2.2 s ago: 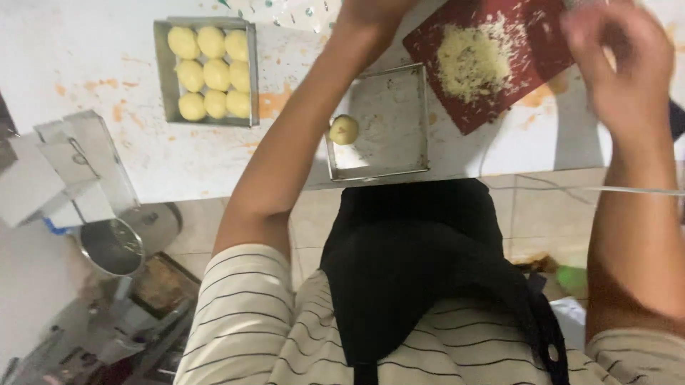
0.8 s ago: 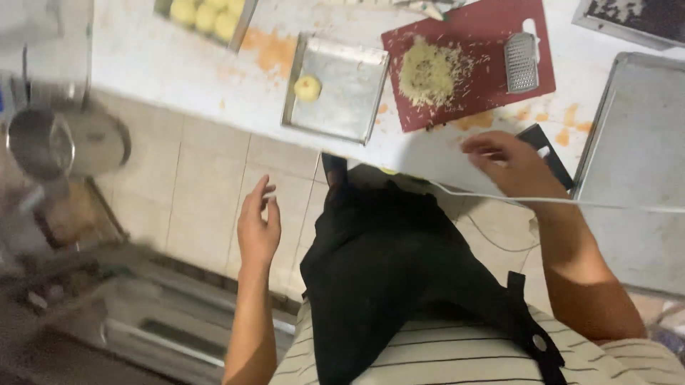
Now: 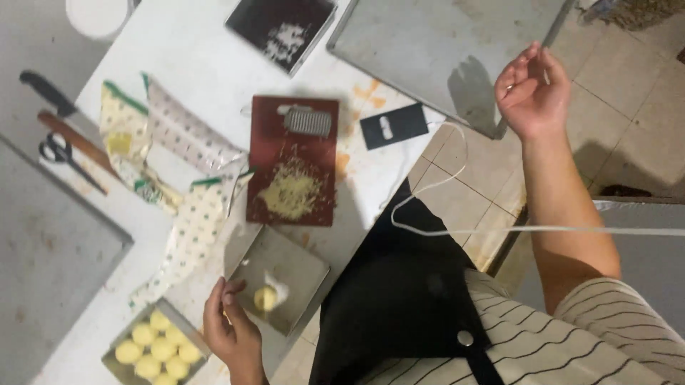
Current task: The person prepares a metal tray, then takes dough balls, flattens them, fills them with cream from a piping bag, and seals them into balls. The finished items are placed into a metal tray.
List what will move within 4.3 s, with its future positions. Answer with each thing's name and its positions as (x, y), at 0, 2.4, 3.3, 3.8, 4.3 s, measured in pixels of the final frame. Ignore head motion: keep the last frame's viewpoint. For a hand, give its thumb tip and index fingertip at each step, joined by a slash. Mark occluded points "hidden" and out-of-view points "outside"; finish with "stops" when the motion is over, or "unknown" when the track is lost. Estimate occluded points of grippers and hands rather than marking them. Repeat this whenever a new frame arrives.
yellow dough piece: hidden hidden (318, 258) (313, 303) (303, 295)
left hand: (227, 298)/(222, 279) (347, 185)/(339, 181) (317, 261)/(301, 257) (289, 301)/(289, 286) (313, 306)/(277, 291)

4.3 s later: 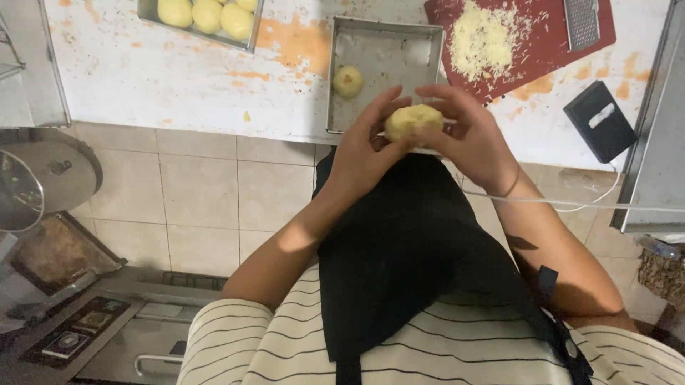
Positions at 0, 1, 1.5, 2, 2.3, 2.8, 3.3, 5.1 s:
yellow dough piece: (413, 124) (450, 117) (445, 81) (434, 97) (426, 100) (430, 104) (431, 100) (380, 169)
left hand: (415, 142)/(399, 89) (446, 117)/(444, 102) (452, 85)/(415, 62) (431, 100)/(418, 82) (421, 94)/(417, 84) (424, 94)/(420, 84) (410, 99)/(407, 68) (420, 154)/(429, 158)
right hand: (421, 124)/(421, 89) (458, 112)/(459, 70) (463, 89)/(460, 65) (445, 97)/(438, 73) (444, 109)/(430, 77) (445, 108)/(437, 76) (442, 96)/(441, 74) outside

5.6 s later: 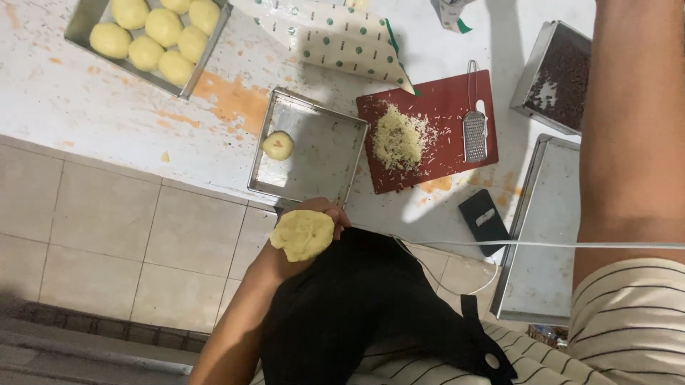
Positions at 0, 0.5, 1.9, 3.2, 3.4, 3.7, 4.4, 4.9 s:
yellow dough piece: (302, 234) (296, 225) (347, 89) (373, 78) stops
pinkish piping bag with green dots and tip: (478, 7) (471, 7) (434, 53) (450, 37) (448, 37) (444, 41) (437, 46) (436, 51)
left hand: (340, 211)/(350, 231) (331, 217)/(340, 219) (345, 111)/(351, 94) (381, 85)/(382, 85) (379, 87)/(375, 90) stops

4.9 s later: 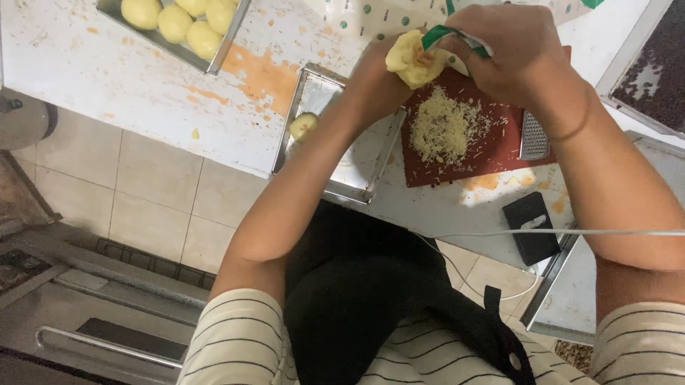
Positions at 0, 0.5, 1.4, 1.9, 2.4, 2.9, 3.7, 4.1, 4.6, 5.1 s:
yellow dough piece: (415, 59) (411, 62) (409, 59) (370, 57) (397, 106) (415, 131) (412, 142) (401, 169) (387, 176) (387, 151)
pinkish piping bag with green dots and tip: (501, 26) (502, 27) (507, 27) (526, 12) outside stops
left hand: (429, 62)/(423, 72) (431, 66)/(426, 69) (424, 66)/(427, 66) (354, 81)/(360, 74) (391, 122)/(401, 124) (418, 144)/(414, 150) (406, 147)/(420, 127) (387, 166)/(409, 140) (376, 167)/(408, 148) (374, 149)/(399, 138)
right hand: (446, 40)/(448, 35) (450, 37)/(449, 29) (448, 41)/(448, 26) outside (450, 60)/outside (417, 172)/(407, 45) (408, 232)/(414, 84) (409, 188)/(391, 158) (404, 212)/(369, 158) (412, 203)/(399, 153)

